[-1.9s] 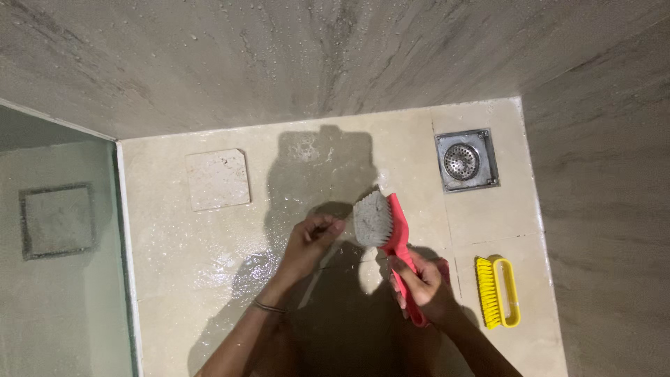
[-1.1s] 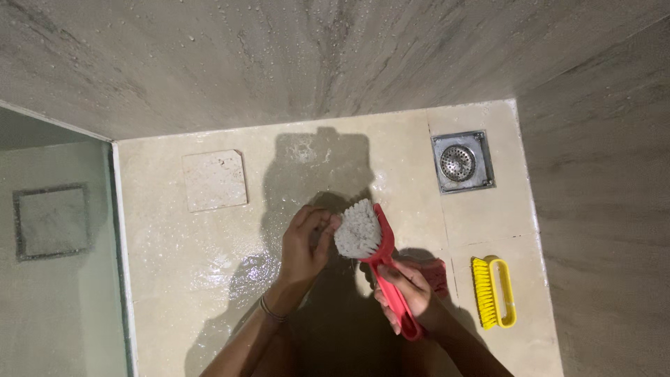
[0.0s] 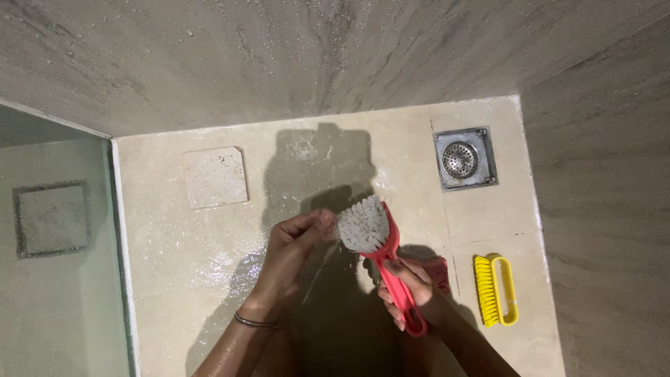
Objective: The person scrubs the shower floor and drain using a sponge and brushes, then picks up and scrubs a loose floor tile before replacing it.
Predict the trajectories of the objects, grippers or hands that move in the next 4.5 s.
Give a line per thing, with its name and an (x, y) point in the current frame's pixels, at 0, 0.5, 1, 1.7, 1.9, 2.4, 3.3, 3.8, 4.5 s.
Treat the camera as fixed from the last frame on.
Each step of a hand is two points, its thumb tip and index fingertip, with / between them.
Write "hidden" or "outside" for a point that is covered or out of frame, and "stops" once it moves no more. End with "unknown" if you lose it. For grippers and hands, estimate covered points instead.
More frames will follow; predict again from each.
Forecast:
red scrub brush with white bristles: (381, 246) (374, 253) (370, 255) (383, 243) (386, 243) (376, 252) (382, 232) stops
left hand: (324, 221)/(337, 224) (354, 227)/(342, 197) (327, 209)/(326, 204) (330, 220)/(335, 217) (324, 215)/(328, 209) (334, 215)/(336, 212) (332, 225)/(335, 211) (327, 215)/(335, 221) (340, 238)/(343, 229)
right hand: (391, 260)/(387, 276) (386, 278)/(377, 275) (381, 280)/(372, 275) (390, 267)/(382, 270) (393, 266)/(384, 268) (389, 273)/(376, 267) (396, 262)/(398, 233) (393, 261)/(395, 227) (394, 260)/(395, 225)

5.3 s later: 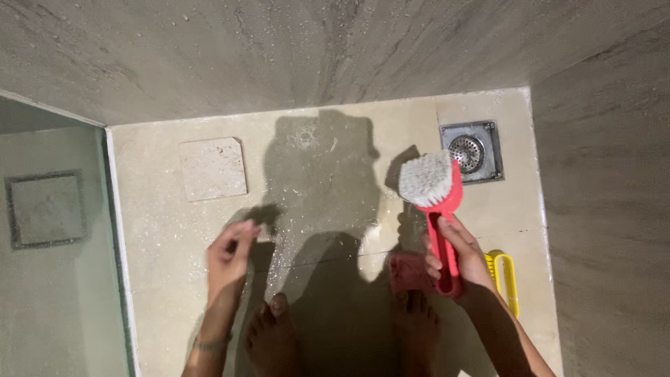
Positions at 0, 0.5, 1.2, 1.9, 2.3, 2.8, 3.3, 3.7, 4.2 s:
red scrub brush with white bristles: (437, 202) (431, 209) (433, 213) (428, 218) (385, 218) (328, 213) (380, 192) (431, 149) (438, 186)
left hand: (249, 229)/(261, 228) (308, 263)/(312, 240) (334, 206)/(331, 171) (348, 228)/(347, 188) (320, 176)/(328, 180) (306, 179)/(292, 171) (288, 192)/(283, 170) (281, 204)/(284, 192) (292, 209)/(289, 197)
right hand: (445, 225)/(431, 216) (434, 228)/(421, 221) (435, 232)/(424, 228) (424, 236)/(420, 227) (389, 242)/(392, 235) (357, 209)/(357, 201) (382, 228)/(379, 205) (427, 174)/(435, 149) (442, 220)/(450, 194)

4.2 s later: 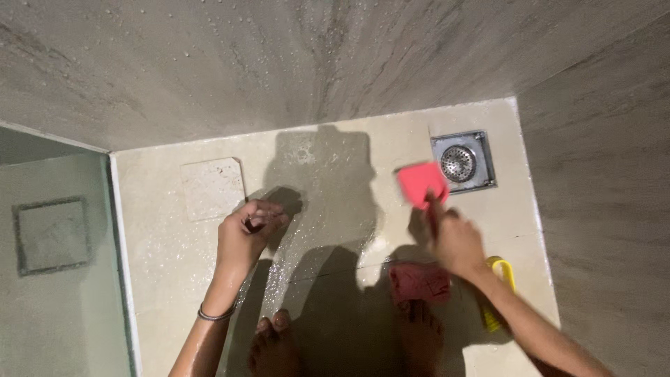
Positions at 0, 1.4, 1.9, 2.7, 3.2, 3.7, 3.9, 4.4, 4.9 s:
red scrub brush with white bristles: (425, 190) (392, 250) (395, 247) (418, 186) (316, 190) (240, 260) (199, 312) (190, 331) outside
left hand: (285, 219)/(281, 207) (329, 212)/(335, 210) (325, 212)/(334, 209) (285, 217)/(285, 197) (244, 242)/(241, 229) outside outside outside outside
right hand: (431, 222)/(437, 197) (425, 252)/(410, 281) (421, 253)/(407, 279) (420, 213)/(423, 196) (328, 212)/(318, 189) (278, 272)/(260, 250) (230, 315)/(208, 299) (235, 324)/(214, 312) outside

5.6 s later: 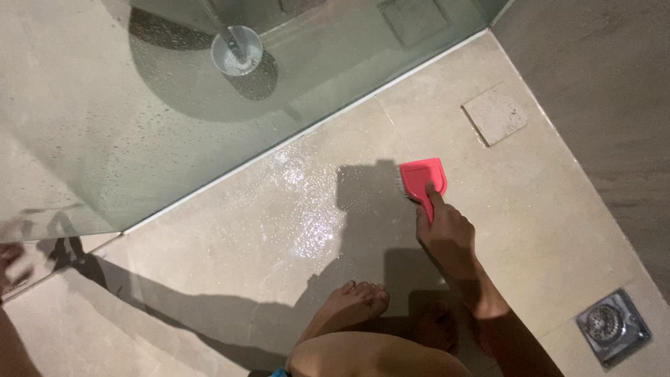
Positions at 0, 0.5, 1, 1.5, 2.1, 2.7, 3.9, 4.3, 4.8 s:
red scrub brush with white bristles: (423, 184) (326, 248) (309, 257) (318, 227) (397, 229) (580, 250) (605, 375) outside (510, 351)
pink sponge cloth: (492, 334) (492, 334) (492, 334) (492, 334) (492, 334) (492, 334) (492, 334) (492, 334) (474, 344)
left hand: (123, 248)/(103, 245) (260, 243)/(262, 235) (301, 196)/(296, 177) (303, 247)/(261, 179) (342, 224)/(320, 148) (445, 172)/(461, 137) (520, 243)/(551, 206) (518, 244)/(543, 228) (516, 232)/(538, 218)
right hand: (421, 211)/(431, 185) (345, 261)/(340, 246) (338, 276)/(322, 250) (340, 239)/(337, 214) (413, 248)/(416, 229) (569, 249)/(581, 255) (577, 364)/(583, 375) outside outside

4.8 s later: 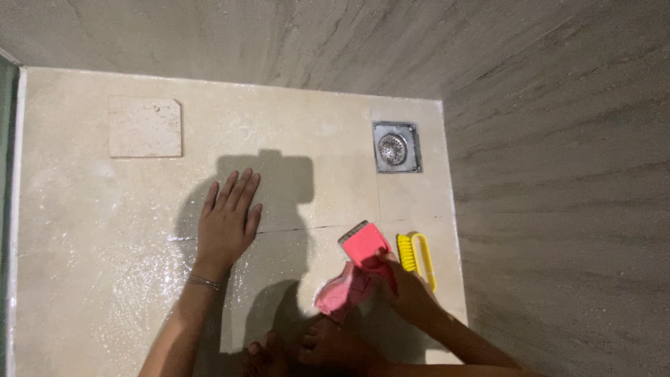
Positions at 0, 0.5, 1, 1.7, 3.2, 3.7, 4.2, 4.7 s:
red scrub brush with white bristles: (370, 250) (318, 189) (272, 116) (138, 125) (203, 227) (278, 193) (280, 198) (283, 197)
square beige tile: (146, 128) (146, 128) (165, 131) (204, 207) (198, 211) (209, 198) (212, 198) (217, 192)
pink sponge cloth: (344, 292) (359, 286) stops
left hand: (258, 206)/(256, 176) (212, 190)/(177, 164) (192, 143)/(91, 111) (201, 245)/(128, 202) (201, 260)/(126, 241) (221, 232)/(148, 192) (235, 231)/(156, 190) (240, 230)/(172, 188)
right hand: (396, 255)/(407, 236) (318, 216)/(328, 193) (274, 133)/(285, 111) (146, 135)/(153, 125) (224, 230)/(223, 215) (277, 222)/(291, 180) (286, 223)/(293, 171) (290, 222)/(297, 174)

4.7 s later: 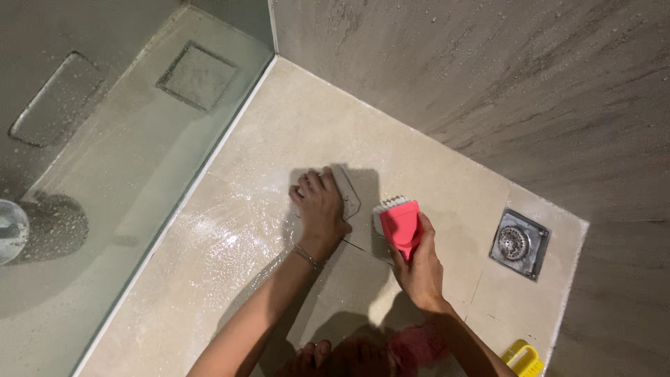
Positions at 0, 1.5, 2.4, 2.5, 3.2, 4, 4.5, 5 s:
red scrub brush with white bristles: (400, 226) (416, 235) (402, 266) (407, 262) (377, 269) (386, 252) (335, 258) (335, 307)
square beige tile: (332, 196) (349, 206) (373, 251) (373, 254) (354, 256) (327, 265) (326, 263) (318, 254)
left hand: (347, 233)/(321, 175) (356, 242)/(344, 183) (383, 303)/(382, 221) (381, 299)/(379, 224) (365, 297)/(364, 217) (305, 246)/(346, 221) (312, 227)/(335, 208) (292, 224)/(328, 205)
right hand: (393, 249)/(423, 214) (403, 249)/(434, 221) (389, 257)/(392, 234) (389, 254)/(395, 236) (354, 294)/(367, 258) (357, 253)/(369, 228) (312, 285)/(319, 234) (310, 327)/(317, 286)

